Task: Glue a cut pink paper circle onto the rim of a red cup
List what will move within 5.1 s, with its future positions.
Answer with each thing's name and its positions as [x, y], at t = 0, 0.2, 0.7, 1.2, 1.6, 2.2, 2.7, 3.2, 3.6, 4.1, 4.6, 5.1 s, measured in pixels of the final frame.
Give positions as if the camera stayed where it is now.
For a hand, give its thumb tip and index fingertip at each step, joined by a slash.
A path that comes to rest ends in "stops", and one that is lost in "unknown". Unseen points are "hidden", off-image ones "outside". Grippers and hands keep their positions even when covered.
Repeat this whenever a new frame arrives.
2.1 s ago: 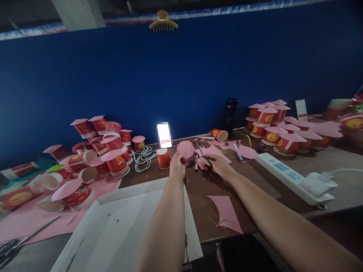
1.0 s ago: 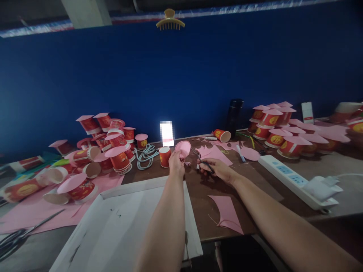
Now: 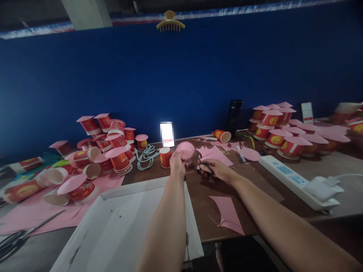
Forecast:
pink paper circle: [185, 150] [186, 150] [189, 150] [190, 150] [190, 149] [190, 146] stops
left hand: [183, 149]/[181, 148] [184, 148]/[181, 147] [189, 150]/[187, 150] [193, 153]/[190, 149] [189, 151]/[187, 151] [188, 149]/[185, 150] [192, 151]/[189, 151] [194, 150]/[190, 152] stops

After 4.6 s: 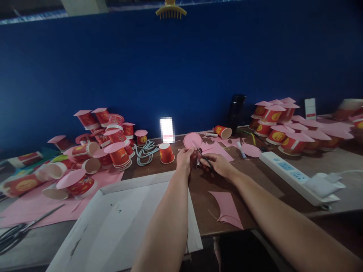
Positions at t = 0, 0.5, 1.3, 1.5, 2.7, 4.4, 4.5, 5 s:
black-handled scissors: [203, 157] [203, 157] [202, 157] [202, 157] [216, 153] [207, 156] stops
left hand: [195, 147]/[191, 149] [195, 146]/[191, 150] [192, 145]/[189, 148] [192, 145]/[189, 148] [187, 147]/[186, 149] [191, 149]/[191, 151] stops
right hand: [200, 160]/[199, 162] [201, 160]/[199, 161] [200, 161]/[198, 160] [199, 161]/[198, 160] [217, 157]/[220, 154] [203, 138]/[204, 134] [203, 137]/[204, 134] [207, 132]/[206, 133]

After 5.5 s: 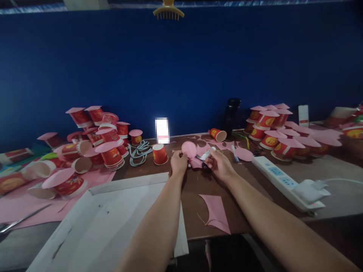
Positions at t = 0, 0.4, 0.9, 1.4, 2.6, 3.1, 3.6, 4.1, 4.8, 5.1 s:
pink paper circle: [189, 150] [192, 166] [192, 180] [193, 180] [193, 179] [192, 176] [188, 176] stops
white glue stick: [208, 154] [213, 153] [208, 163] [210, 166] [206, 167] [205, 166] [199, 167] [191, 171] [189, 172] [189, 174]
left hand: [186, 153]/[186, 154] [186, 166]/[186, 164] [185, 171]/[188, 166] [194, 189]/[191, 183] [196, 190]/[190, 186] [193, 176]/[190, 182] [188, 173]/[187, 177] [186, 172]/[186, 176] stops
right hand: [209, 150]/[209, 152] [213, 149]/[208, 151] [204, 159]/[201, 162] [207, 163]/[203, 165] [204, 162]/[200, 166] [203, 161]/[198, 163] [196, 166]/[194, 165] [188, 175]/[191, 172] [187, 178]/[190, 176] [186, 181]/[187, 177]

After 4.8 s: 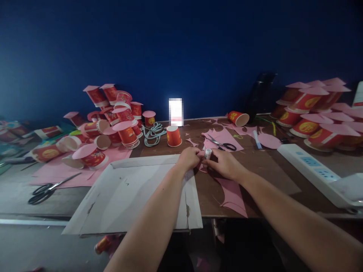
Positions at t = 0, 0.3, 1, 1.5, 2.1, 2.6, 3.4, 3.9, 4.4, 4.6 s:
pink paper circle: [202, 160] [202, 160] [205, 159] [203, 159] [204, 160] [204, 160] [210, 145] [210, 139] stops
white glue stick: [207, 155] [207, 157] [226, 140] [230, 141] [233, 142] [235, 146] [256, 151] stops
left hand: [201, 156]/[201, 160] [201, 157]/[201, 159] [202, 157]/[201, 158] [201, 156]/[201, 160] [201, 156]/[200, 160] [202, 156]/[201, 159] [207, 149]/[212, 148] [204, 143]/[196, 139] [204, 142]/[202, 144] [203, 142]/[202, 144]
right hand: [203, 161]/[206, 159] [203, 164]/[203, 160] [222, 139]/[222, 141] unknown

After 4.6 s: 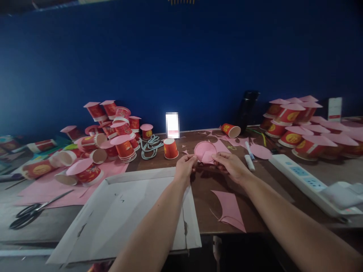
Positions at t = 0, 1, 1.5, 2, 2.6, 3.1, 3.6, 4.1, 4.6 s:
pink paper circle: [205, 152] [205, 153] [205, 153] [209, 153] [210, 153] [211, 155] [210, 155] [210, 157] [220, 176]
left hand: [199, 155]/[197, 157] [203, 157]/[199, 161] [205, 159]/[200, 161] [208, 159]/[201, 155] [206, 159]/[205, 164] [210, 162]/[207, 167] [208, 163]/[207, 167] [207, 165]/[205, 168] [211, 169]/[211, 173]
right hand: [212, 155]/[216, 163] [210, 156]/[215, 163] [210, 156]/[214, 164] [206, 158]/[207, 160] [208, 157]/[208, 161] [208, 157]/[210, 161] [208, 157]/[210, 162] [222, 147]/[222, 150] [239, 155]/[246, 150]

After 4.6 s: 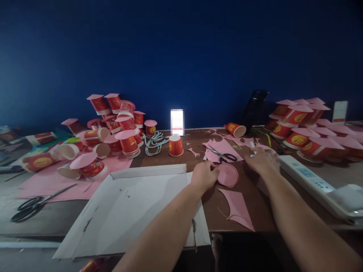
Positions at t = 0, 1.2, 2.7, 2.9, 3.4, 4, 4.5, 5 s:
white glue stick: hidden [245, 147] [228, 146] stops
red paper cup: [176, 146] [177, 142] [209, 161] stops
left hand: [219, 167]/[218, 171] [184, 143]/[174, 140] [218, 170]/[207, 157] stops
right hand: [245, 154]/[252, 150] [246, 139]/[246, 143] [229, 144]/[225, 139] stops

